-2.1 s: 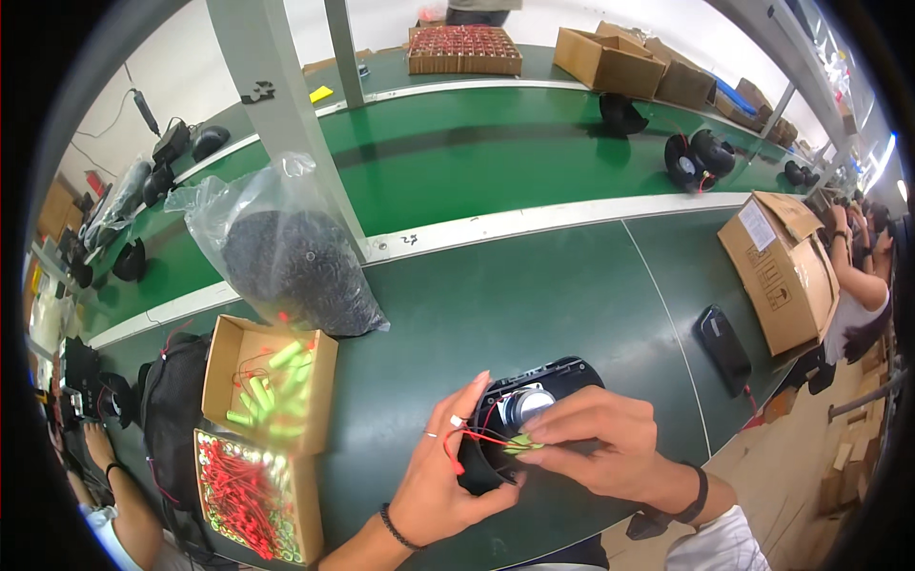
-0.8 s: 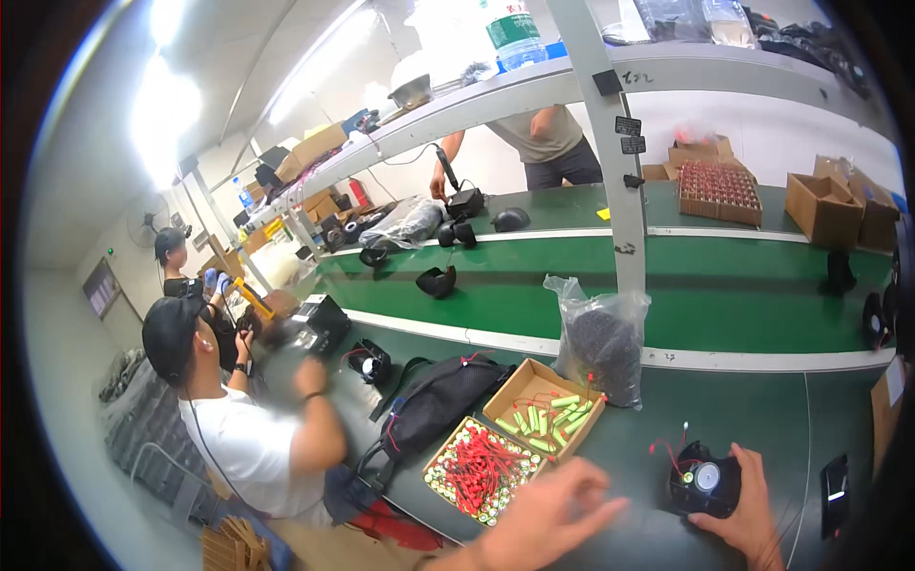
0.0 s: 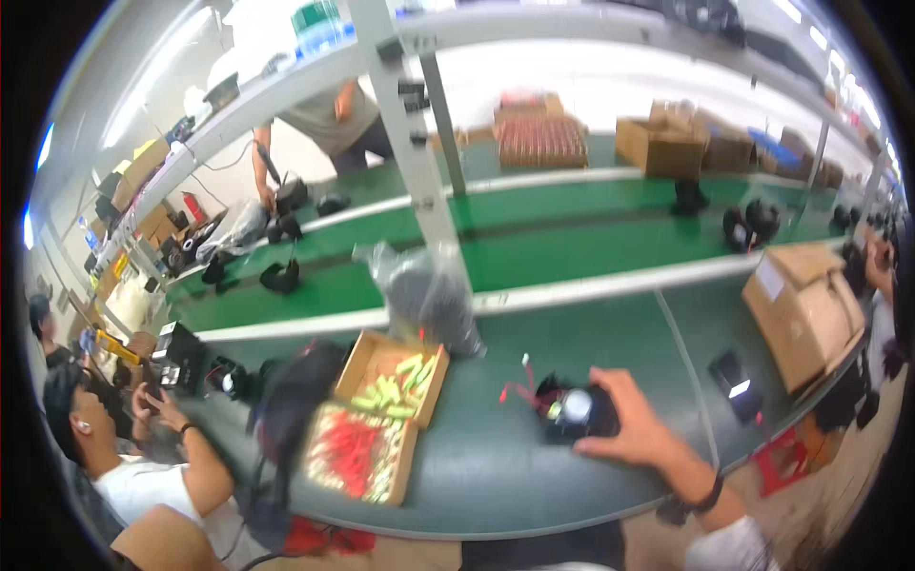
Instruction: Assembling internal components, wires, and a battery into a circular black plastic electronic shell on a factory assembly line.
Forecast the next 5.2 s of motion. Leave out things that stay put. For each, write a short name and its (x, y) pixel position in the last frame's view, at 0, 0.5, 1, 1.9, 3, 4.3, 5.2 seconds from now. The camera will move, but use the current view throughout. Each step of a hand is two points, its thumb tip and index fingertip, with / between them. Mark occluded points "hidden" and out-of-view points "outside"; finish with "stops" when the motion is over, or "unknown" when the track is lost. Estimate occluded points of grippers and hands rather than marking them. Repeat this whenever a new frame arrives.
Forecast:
black half shell with speaker and wires: (576, 411) (572, 433) (564, 425) (561, 427) (562, 430) stops
green battery with red lead: (555, 410) (553, 434) (548, 431) (537, 426) stops
left hand: (227, 435)/(222, 397) (288, 409)/(280, 387) (276, 383)/(274, 369) (248, 388)/(244, 385) (176, 389)/(178, 380) (525, 447)/(520, 437) (544, 452)/(540, 443)
right hand: (564, 481)/(580, 410) (590, 437)/(593, 398) (570, 460)/(582, 389) (570, 459)/(586, 389) (567, 464)/(582, 393) (562, 473)/(582, 405) (567, 471)/(587, 401)

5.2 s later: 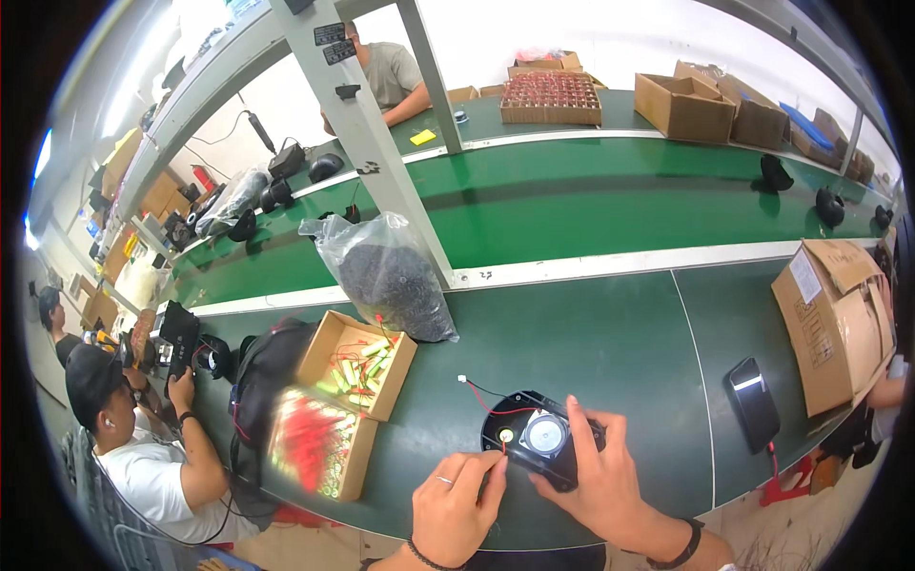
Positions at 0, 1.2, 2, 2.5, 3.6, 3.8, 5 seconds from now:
left hand: (503, 465)/(498, 455) (510, 462)/(505, 458) (508, 454)/(509, 476) (502, 461)/(494, 456) (506, 463)/(504, 461) (503, 462)/(500, 458) (514, 448)/(494, 405)
right hand: (542, 478)/(572, 401) (541, 482)/(579, 401) (536, 480)/(578, 404) (537, 484)/(578, 406) (535, 484)/(576, 406) (536, 480)/(576, 406) (532, 489)/(577, 419)

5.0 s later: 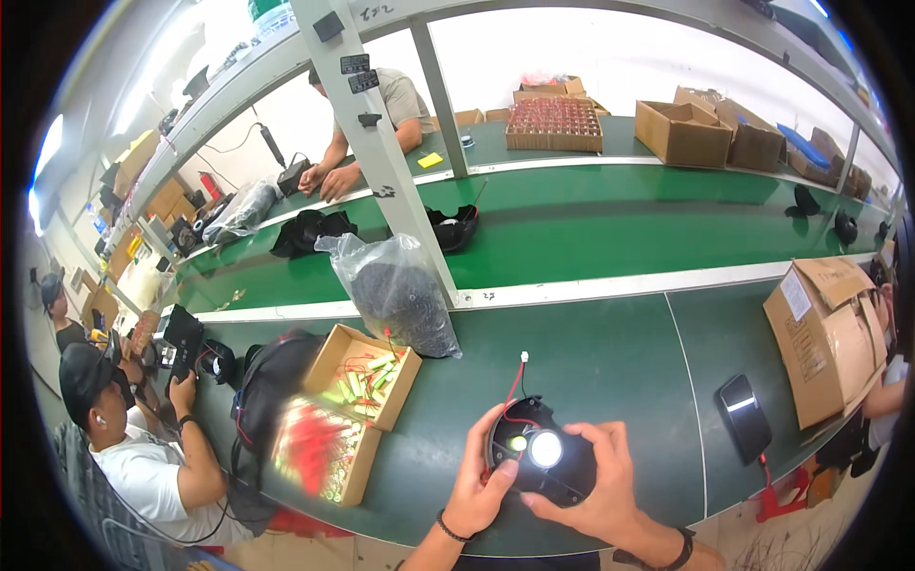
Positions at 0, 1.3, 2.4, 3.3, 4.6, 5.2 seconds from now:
black half shell with speaker and wires: (540, 454) (531, 469) (192, 419) stops
green battery with red lead: (518, 444) (502, 466) hidden hidden hidden hidden
black half shell with speaker and wires: (453, 230) (453, 230) (453, 230) (453, 230) (469, 424) (458, 439)
left hand: (511, 457)/(493, 417) (505, 485)/(499, 425) (189, 425)/(163, 426) (368, 487)/(339, 447) (523, 465)/(496, 390) (531, 451)/(525, 404)
right hand: (529, 496)/(572, 429) (594, 469)/(597, 463) (617, 449)/(619, 430) (605, 442)/(613, 410) (596, 461)/(648, 397) (371, 353)/(371, 350)

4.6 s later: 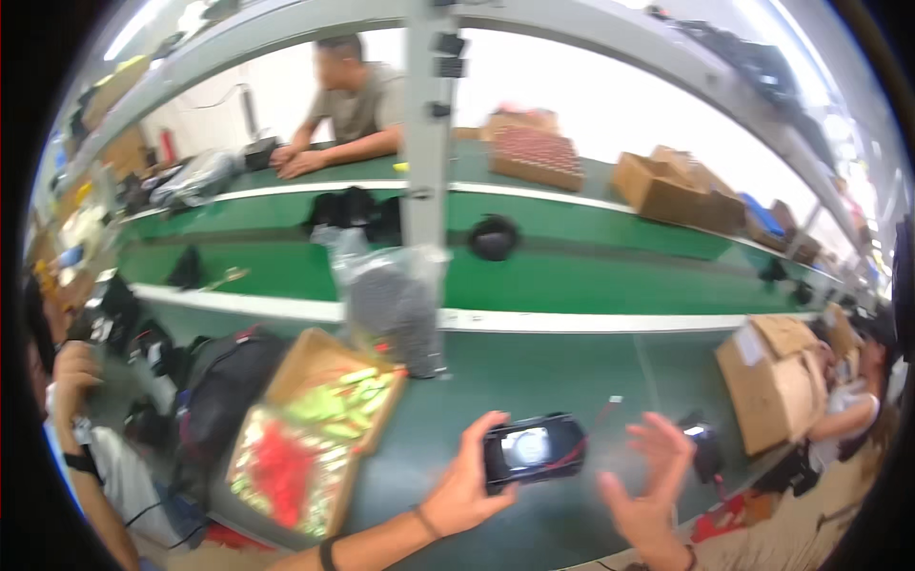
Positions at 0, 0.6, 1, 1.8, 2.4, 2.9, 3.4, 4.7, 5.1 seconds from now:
black half shell with speaker and wires: (533, 448) (513, 453) (545, 436) (549, 447) (552, 436) (553, 438) (553, 446) (538, 457) (542, 456)
green battery with red lead: hidden hidden (361, 329) (547, 465) (542, 482) (539, 489) (517, 472) (502, 460) (504, 459)
left hand: (522, 487)/(501, 412) (532, 473)/(524, 427) (537, 456)/(509, 392) (535, 489)/(521, 411) (535, 500)/(527, 419) (531, 506)/(527, 425) (521, 495)/(516, 421) (489, 454)/(478, 447) (490, 462)/(476, 457)
right hand: (602, 480)/(656, 423) (356, 359)/(356, 355) (365, 331)/(360, 303) (560, 478)/(568, 458) (543, 495)/(551, 481) (537, 507)/(545, 495) (527, 508)/(526, 476) (513, 483)/(526, 418) (514, 486)/(531, 418)

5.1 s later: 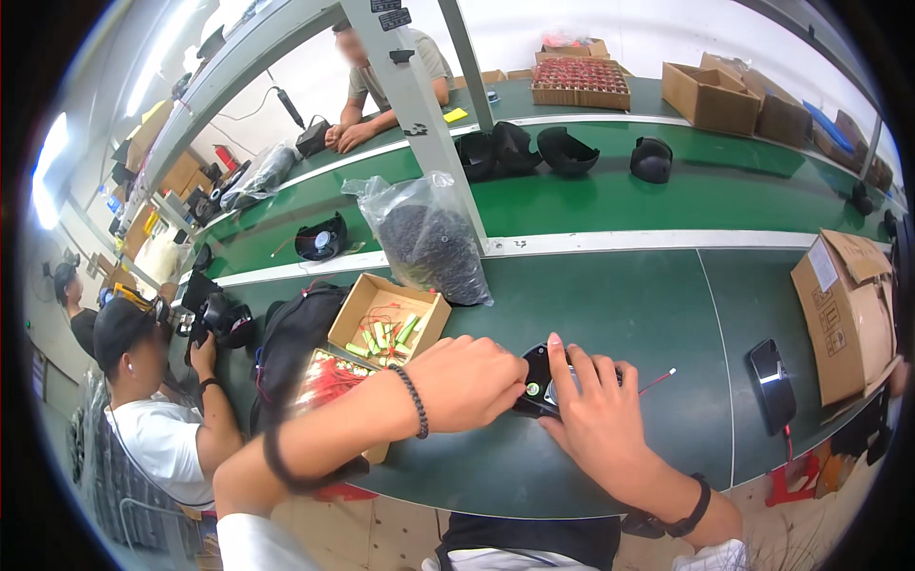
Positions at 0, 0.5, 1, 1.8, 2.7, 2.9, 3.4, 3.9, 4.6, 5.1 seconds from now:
black half shell with speaker and wires: (560, 383) (559, 382) (552, 384) (553, 379) (581, 368) (572, 375) (549, 362) (545, 358) (557, 354) (546, 356)
green battery with red lead: (532, 388) (532, 389) (530, 393) (534, 387) (572, 363) (564, 369) (540, 359) (532, 363) (520, 329) (519, 320)
left hand: (512, 391)/(501, 386) (520, 400)/(509, 397) (535, 428)/(530, 420) (530, 413)/(521, 434) (556, 390)/(538, 369) (562, 391)/(548, 330) (530, 381)/(515, 314) (533, 386)/(506, 310) (503, 342)/(548, 336) (501, 330)/(550, 323)
right hand: (551, 421)/(557, 343) (549, 419)/(554, 345) (564, 400)/(560, 344) (554, 414)/(571, 332) (565, 414)/(596, 328) (558, 421)/(585, 335) (581, 408)/(582, 371) (582, 399)/(581, 388) (533, 420)/(531, 404) (874, 348)/(855, 312)

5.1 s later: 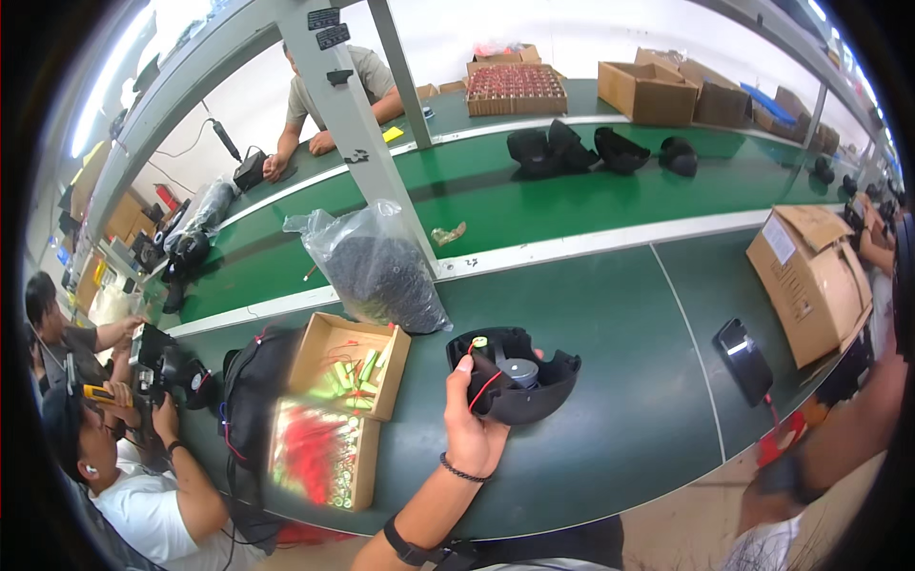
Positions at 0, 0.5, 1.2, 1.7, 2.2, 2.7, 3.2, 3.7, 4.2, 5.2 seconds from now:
black half shell with speaker and wires: (513, 375) (514, 380) (515, 380) (532, 380) (529, 398) (530, 398) (530, 397) (530, 397) (532, 397) (548, 400)
green battery with red lead: (479, 344) (477, 346) (480, 348) (518, 351) (542, 364) (543, 363) (545, 362) (547, 362) (547, 362) hidden
empty black half shell cover: (530, 150) (530, 150) (530, 150) (562, 143) (621, 278) (584, 381) (594, 402) (598, 424) (617, 421) (597, 403)
left hand: (462, 357)/(511, 342) (456, 353)/(511, 336) (478, 353)/(526, 338) (506, 366)/(502, 333) (527, 379)/(517, 342) (530, 372)/(535, 341) (532, 371)/(536, 345) (532, 371)/(536, 345) (535, 369)/(536, 348) (553, 381)/(567, 342)
right hand: (855, 318)/(830, 287) (832, 89)/(797, 78) outside (564, 177)/(578, 156) (655, 288)/(656, 252) (564, 351)/(570, 328) (572, 379)/(563, 340) (579, 424)/(561, 372) (590, 405)/(573, 368) (580, 366)/(576, 344)

